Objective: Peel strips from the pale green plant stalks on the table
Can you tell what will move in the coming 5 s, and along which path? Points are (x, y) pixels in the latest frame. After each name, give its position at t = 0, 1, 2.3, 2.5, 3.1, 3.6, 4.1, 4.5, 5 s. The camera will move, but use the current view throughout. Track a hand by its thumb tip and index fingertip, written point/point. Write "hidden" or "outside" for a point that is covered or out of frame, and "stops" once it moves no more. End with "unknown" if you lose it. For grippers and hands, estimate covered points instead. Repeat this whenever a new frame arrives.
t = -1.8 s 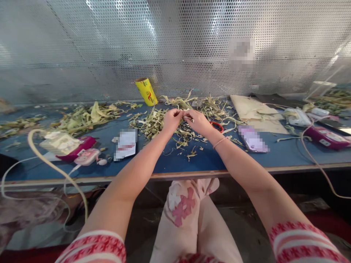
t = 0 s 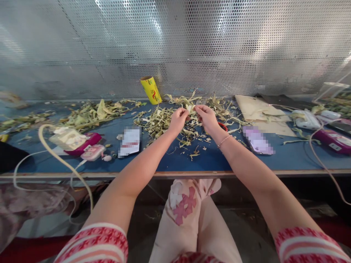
right hand: (194, 107)/(194, 109) (191, 114)/(193, 114) (192, 112)/(196, 113) (193, 110)/(196, 112) (190, 112)/(192, 113) (191, 112)/(193, 112) (193, 109)/(196, 109) stops

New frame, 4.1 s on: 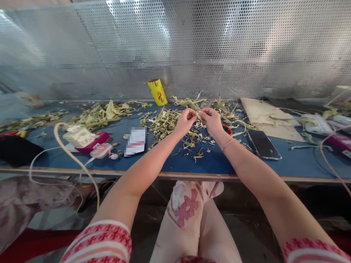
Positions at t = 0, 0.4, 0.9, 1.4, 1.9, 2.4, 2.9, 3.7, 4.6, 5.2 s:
left hand: (197, 116)/(195, 115) (198, 115)/(196, 115) (195, 113)/(195, 113) (194, 113)/(195, 112) (195, 113)/(196, 112) (195, 113)/(196, 112) (197, 112)/(196, 112) (199, 114)/(195, 116) (196, 109)/(192, 116) (201, 113)/(197, 116)

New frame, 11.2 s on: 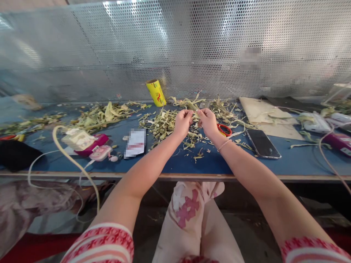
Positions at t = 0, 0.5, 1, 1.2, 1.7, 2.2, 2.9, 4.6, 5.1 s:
right hand: (196, 108)/(200, 114) (201, 104)/(202, 114) (196, 109)/(200, 115) (195, 110)/(199, 116) (195, 109)/(199, 116) (192, 110)/(198, 117) (194, 107)/(200, 114) (199, 110)/(203, 114) (190, 112)/(197, 117)

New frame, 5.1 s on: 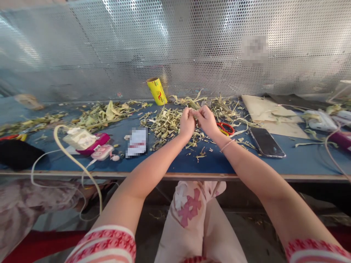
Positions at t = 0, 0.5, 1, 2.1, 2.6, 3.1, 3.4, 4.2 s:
left hand: (193, 108)/(194, 114) (191, 105)/(193, 113) (202, 111)/(198, 117) (202, 114)/(200, 117) (196, 110)/(196, 116) (199, 107)/(195, 116) (201, 111)/(200, 117) (199, 110)/(197, 115)
right hand: (192, 110)/(199, 115) (192, 111)/(198, 116) (197, 108)/(203, 114) (202, 109)/(205, 113) (198, 110)/(202, 113) unknown

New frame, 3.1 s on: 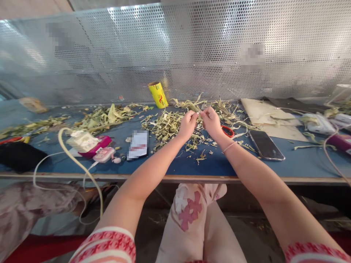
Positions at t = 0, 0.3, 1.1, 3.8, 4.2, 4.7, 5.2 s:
left hand: (199, 110)/(195, 119) (201, 115)/(200, 120) (199, 114)/(197, 118) (192, 109)/(193, 115) (192, 107)/(193, 115) (196, 109)/(195, 116) (190, 106)/(189, 113)

